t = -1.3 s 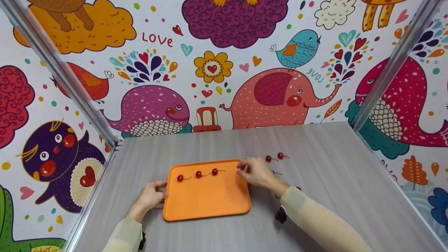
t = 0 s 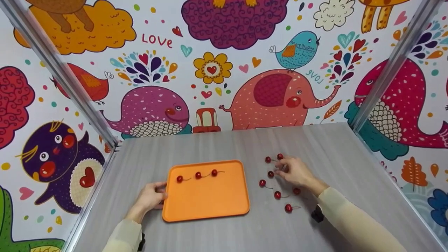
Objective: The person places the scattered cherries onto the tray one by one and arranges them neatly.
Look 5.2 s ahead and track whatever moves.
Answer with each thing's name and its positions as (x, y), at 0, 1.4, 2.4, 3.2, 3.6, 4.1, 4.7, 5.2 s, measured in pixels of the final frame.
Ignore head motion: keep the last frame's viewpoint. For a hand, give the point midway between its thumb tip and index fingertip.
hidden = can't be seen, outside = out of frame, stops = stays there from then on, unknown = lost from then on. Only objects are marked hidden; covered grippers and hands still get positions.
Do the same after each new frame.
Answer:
dark red cherry: (271, 174) (269, 171) (246, 171) (232, 173) stops
right hand: (276, 174) (273, 176) (250, 175) (236, 174) stops

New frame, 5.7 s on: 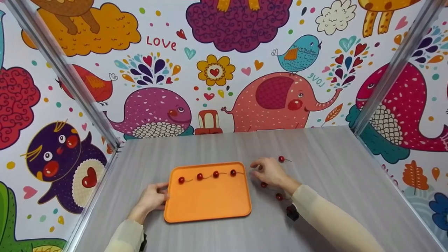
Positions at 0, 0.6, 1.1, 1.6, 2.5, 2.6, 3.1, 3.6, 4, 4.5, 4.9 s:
red cherry: hidden (298, 194) (298, 194) (298, 194) (298, 194) (296, 193) (294, 192) (295, 191) (296, 192) (297, 194) (287, 189)
right hand: (251, 173) (265, 178) (279, 184) (292, 189) (300, 201) (299, 200) (297, 198) (298, 199) (299, 198) (301, 197) (291, 194)

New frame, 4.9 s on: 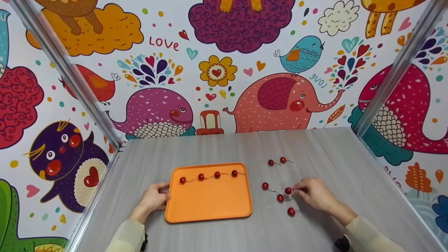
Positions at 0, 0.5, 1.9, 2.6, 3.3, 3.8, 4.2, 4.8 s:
red cherry: (288, 190) (271, 187) (214, 184) (200, 188) (189, 191) (186, 191) stops
right hand: (293, 195) (276, 191) (219, 188) (205, 191) (194, 194) (191, 195) stops

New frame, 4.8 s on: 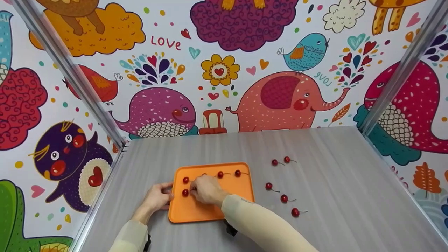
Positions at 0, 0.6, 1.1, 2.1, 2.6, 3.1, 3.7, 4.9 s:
right hand: (191, 197) (190, 197) (190, 196) (197, 196) (209, 196) (229, 191) (261, 179) (299, 214)

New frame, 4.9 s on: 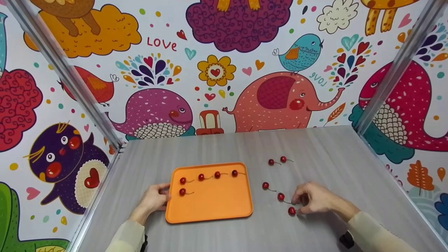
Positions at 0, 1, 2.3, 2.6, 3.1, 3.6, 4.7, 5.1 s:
red cherry: (292, 211) (291, 207) (274, 197) (266, 193) (256, 190) (245, 183) (218, 181) (214, 185)
right hand: (295, 213) (295, 209) (279, 199) (272, 196) (261, 192) (250, 185) (223, 183) (218, 186)

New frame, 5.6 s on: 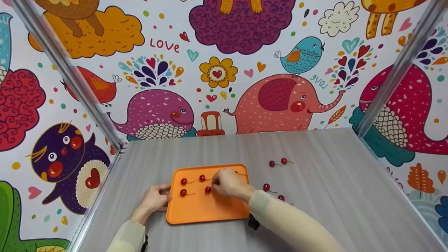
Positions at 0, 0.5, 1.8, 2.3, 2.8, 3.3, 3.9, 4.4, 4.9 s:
right hand: (212, 190) (208, 193) (207, 193) (223, 190) (246, 187) (267, 190) (288, 203) (291, 208) (287, 205)

